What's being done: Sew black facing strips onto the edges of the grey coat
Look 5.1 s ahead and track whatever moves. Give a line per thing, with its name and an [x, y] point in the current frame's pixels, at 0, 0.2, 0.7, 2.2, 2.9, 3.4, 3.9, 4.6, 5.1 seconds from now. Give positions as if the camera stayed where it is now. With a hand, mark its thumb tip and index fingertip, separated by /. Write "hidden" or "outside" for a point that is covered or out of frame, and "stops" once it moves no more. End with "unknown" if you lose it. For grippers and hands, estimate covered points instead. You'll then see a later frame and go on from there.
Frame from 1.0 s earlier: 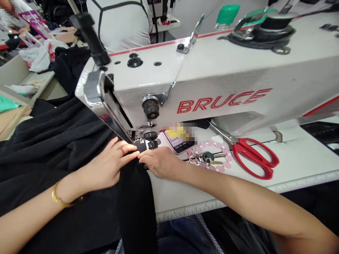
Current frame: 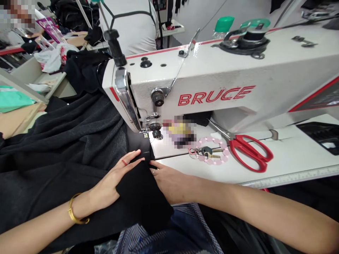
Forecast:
grey coat: [64, 159] [68, 154] [68, 150] [76, 142] [61, 158] [25, 204] [31, 204] [43, 195] [47, 187]
black facing strip: [144, 189] [139, 184] [141, 181] [143, 179] [146, 169] [142, 173] [141, 172] [140, 174] [139, 171]
left hand: [136, 174]/[145, 158] [130, 171]/[138, 154] unknown
right hand: [149, 191]/[147, 187] [145, 168]/[143, 167] [153, 170]/[149, 165] [154, 162]/[146, 152] [157, 155]/[148, 148] [166, 197]/[163, 176] [162, 197]/[154, 198] [135, 219]/[136, 230] [150, 217]/[145, 217]

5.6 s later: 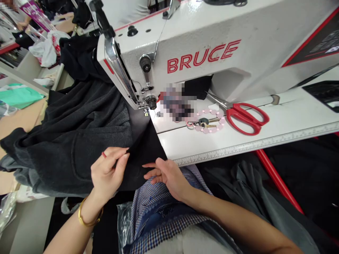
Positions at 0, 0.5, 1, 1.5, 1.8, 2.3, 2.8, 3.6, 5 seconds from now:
grey coat: [74, 141] [77, 142] [79, 142] [77, 141] [74, 145] [72, 145] [72, 147] stops
black facing strip: [140, 134] [144, 140] [144, 140] [142, 141] [143, 143] [143, 142] [143, 141] [143, 138] [143, 144]
left hand: [126, 154]/[129, 151] [143, 171]/[153, 163] [142, 174]/[153, 166] [139, 166]/[148, 160] [133, 170]/[142, 162] [144, 177]/[149, 168] [145, 163]/[147, 160] [147, 164]/[145, 165] [138, 178]/[143, 176]
right hand: [154, 157]/[146, 165] [145, 170]/[157, 186] [145, 173]/[145, 187] [156, 167]/[147, 162] [154, 167]/[147, 167] [150, 172]/[148, 172] [152, 160]/[146, 159] [154, 163]/[147, 158] [157, 177]/[147, 175]

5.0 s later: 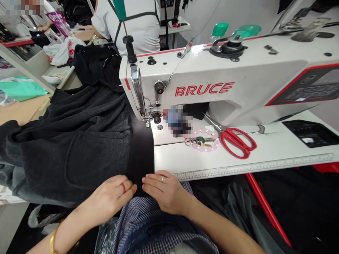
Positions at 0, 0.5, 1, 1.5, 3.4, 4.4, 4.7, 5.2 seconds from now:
grey coat: [74, 148] [77, 145] [84, 134] [88, 126] [65, 152] [63, 150] [66, 156] [65, 155]
black facing strip: [142, 154] [142, 156] hidden hidden [139, 151] [142, 170] [138, 168] [140, 165]
left hand: [132, 189]/[138, 188] [140, 145]/[139, 130] unknown

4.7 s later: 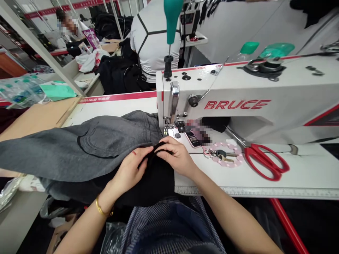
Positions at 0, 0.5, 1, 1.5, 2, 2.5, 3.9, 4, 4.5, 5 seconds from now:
grey coat: [98, 155] [97, 154] [100, 153] [93, 158] [93, 158] [101, 155] [103, 155] [107, 153] [115, 151] [110, 151]
left hand: [144, 159]/[152, 149] [149, 163]/[149, 155] [144, 156]/[145, 155] [145, 154]/[139, 150] [146, 154]/[147, 148] [157, 144]/[153, 147] [155, 150]/[151, 153] stops
right hand: [157, 152]/[153, 153] [159, 147]/[157, 149] [159, 149]/[162, 149] [159, 148]/[164, 149] [159, 148]/[165, 148] [158, 148]/[162, 148] [162, 151]/[158, 153] [165, 152]/[161, 154] [236, 143]/[228, 141] [230, 141]/[226, 141]

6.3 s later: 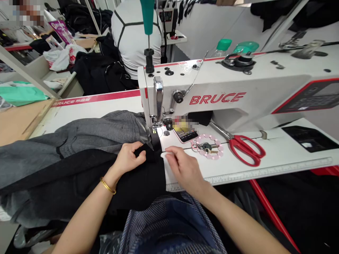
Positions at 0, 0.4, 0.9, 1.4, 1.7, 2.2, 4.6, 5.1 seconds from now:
grey coat: [77, 166] [78, 166] [75, 164] [76, 164] [79, 166] [88, 164] [76, 174] [86, 159]
black facing strip: [154, 173] [151, 175] [148, 174] [147, 174] [154, 172] [155, 172] [151, 161] [153, 156]
white tailor's chalk: [165, 155] [152, 157] [152, 152] [150, 154] [176, 143] hidden hidden hidden
right hand: [170, 154]/[167, 150] [155, 157]/[153, 153] [154, 156]/[152, 148] [151, 159]/[148, 152] [176, 147]/[176, 140] [189, 141]/[187, 137] [158, 182]/[154, 184] [168, 178]/[162, 179]

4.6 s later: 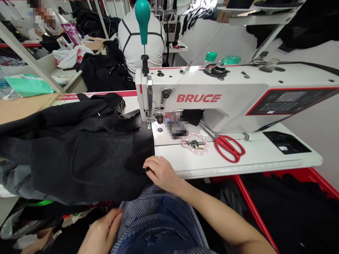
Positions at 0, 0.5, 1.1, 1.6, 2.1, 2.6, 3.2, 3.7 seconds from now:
grey coat: [77, 152] [87, 139] [94, 138] [93, 139] [93, 138] [92, 140] [97, 137] [99, 135]
black facing strip: [143, 150] [144, 145] [144, 146] [144, 147] [144, 144] [144, 148] [145, 147] [144, 142]
right hand: [148, 168]/[144, 169] [156, 164]/[150, 164] [154, 169]/[147, 167] [154, 171]/[150, 169] [153, 167]/[152, 169] [154, 176]/[150, 174] [158, 142]/[150, 136] [155, 140]/[150, 137]

